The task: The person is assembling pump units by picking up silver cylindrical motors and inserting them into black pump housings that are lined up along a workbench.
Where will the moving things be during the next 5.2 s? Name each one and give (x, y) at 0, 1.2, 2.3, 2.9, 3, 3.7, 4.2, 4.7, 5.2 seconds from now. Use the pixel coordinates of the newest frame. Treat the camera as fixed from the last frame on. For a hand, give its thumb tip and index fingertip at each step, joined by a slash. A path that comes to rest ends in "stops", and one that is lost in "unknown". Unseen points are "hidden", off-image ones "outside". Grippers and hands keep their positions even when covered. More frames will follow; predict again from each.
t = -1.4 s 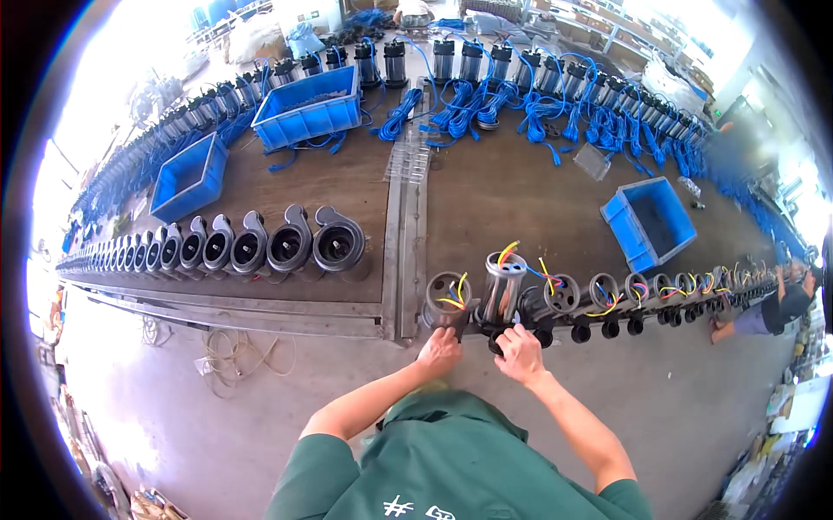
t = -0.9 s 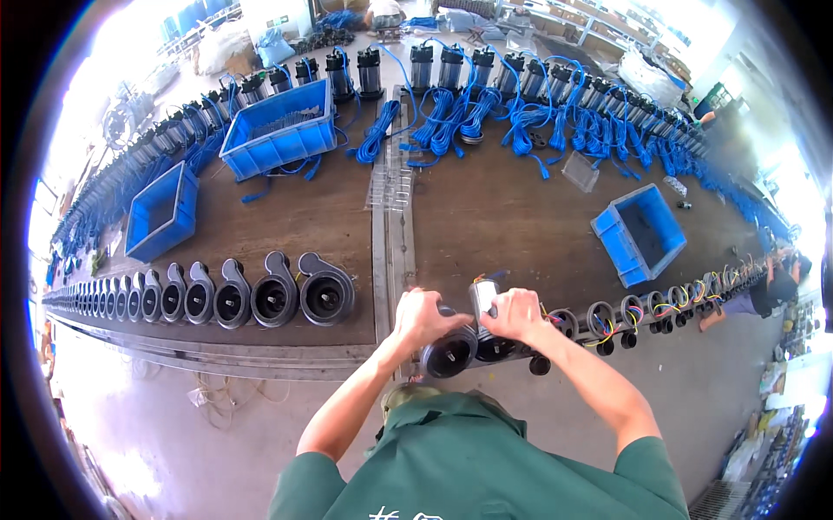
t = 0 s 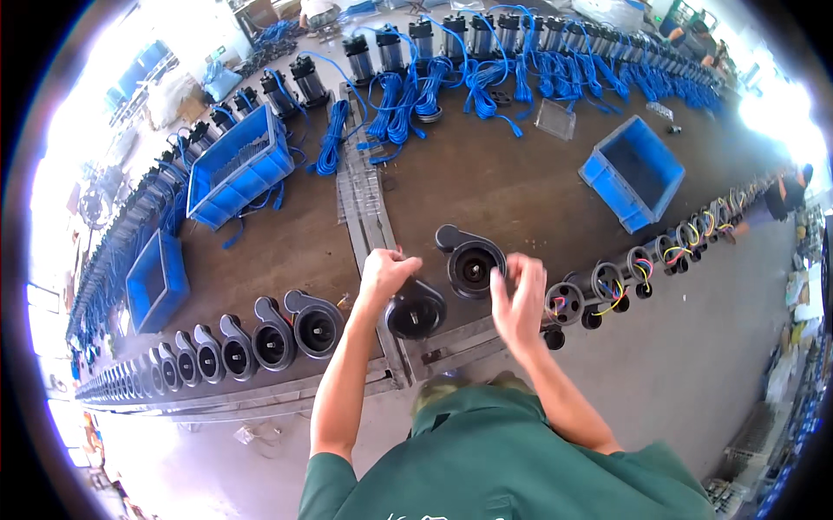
silver motor with black pump housing: (414, 308) (412, 289) stops
silver motor with black pump housing: (561, 305) (561, 305) (556, 296) (531, 252) (535, 253) (519, 249) stops
silver motor with black pump housing: (605, 285) (605, 285) (592, 282) (575, 235) (574, 233) (576, 231) (579, 226) (574, 231) (574, 231)
silver motor with black pump housing: (665, 252) (665, 252) (665, 252) (665, 252) (665, 252) (665, 252) (665, 252) (665, 252) (629, 264)
left hand: (415, 263)/(405, 272) (418, 305)/(410, 291) (552, 348)/(551, 343) (515, 203)/(501, 211) (521, 199)/(503, 203) (513, 272)/(507, 262) (498, 272)/(500, 267) (617, 313)/(607, 300) (608, 320)/(607, 316)
right hand: (484, 280)/(503, 264) (477, 275)/(470, 283) (584, 337)/(586, 326) (540, 196)/(549, 198) (543, 188)/(552, 186) (576, 247)/(567, 249) (584, 239)/(580, 245) (655, 176)/(647, 177) (632, 307)/(632, 299)

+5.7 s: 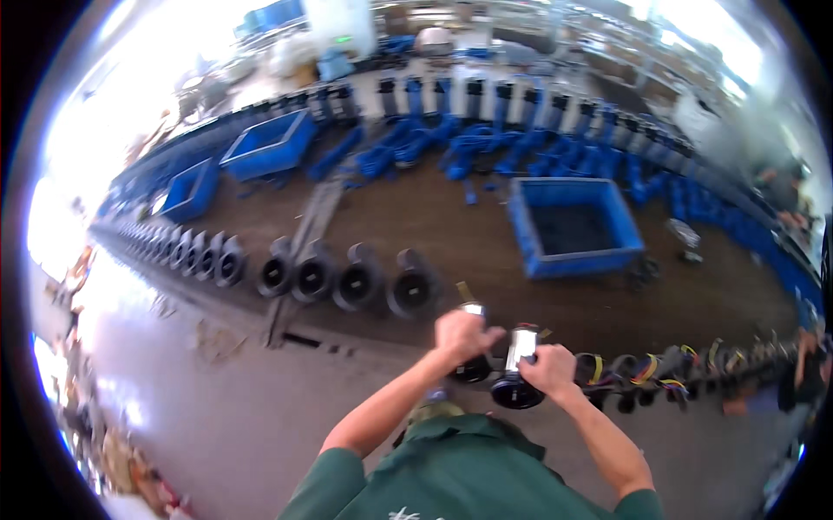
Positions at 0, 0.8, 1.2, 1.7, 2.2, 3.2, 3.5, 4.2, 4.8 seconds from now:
silver motor with black pump housing: (469, 346) (471, 302) (473, 300) (473, 304) (480, 301) stops
silver motor with black pump housing: (521, 368) (534, 315) (533, 312) stops
silver motor with black pump housing: (586, 372) (586, 372) (586, 372) (586, 372) (567, 376) (586, 354) (578, 316) (579, 307) (576, 308)
silver motor with black pump housing: (623, 372) (623, 372) (623, 372) (623, 372) (605, 376) (616, 364) (611, 325) (619, 315) (619, 314)
left hand: (498, 330)/(473, 330) (469, 316)/(470, 314) (469, 321)/(468, 313) (463, 323)/(458, 316) (548, 423)/(552, 411) (596, 322)/(573, 323) (599, 271)/(583, 275) (565, 318)/(565, 311) (567, 320)/(559, 312)
right hand: (521, 358)/(532, 358) (540, 329)/(544, 342) (531, 328)/(526, 325) (523, 338)/(519, 342) (579, 421)/(581, 411) (608, 320)/(616, 325) (610, 271)/(613, 280) (610, 323)/(600, 328) (609, 324)/(598, 330)

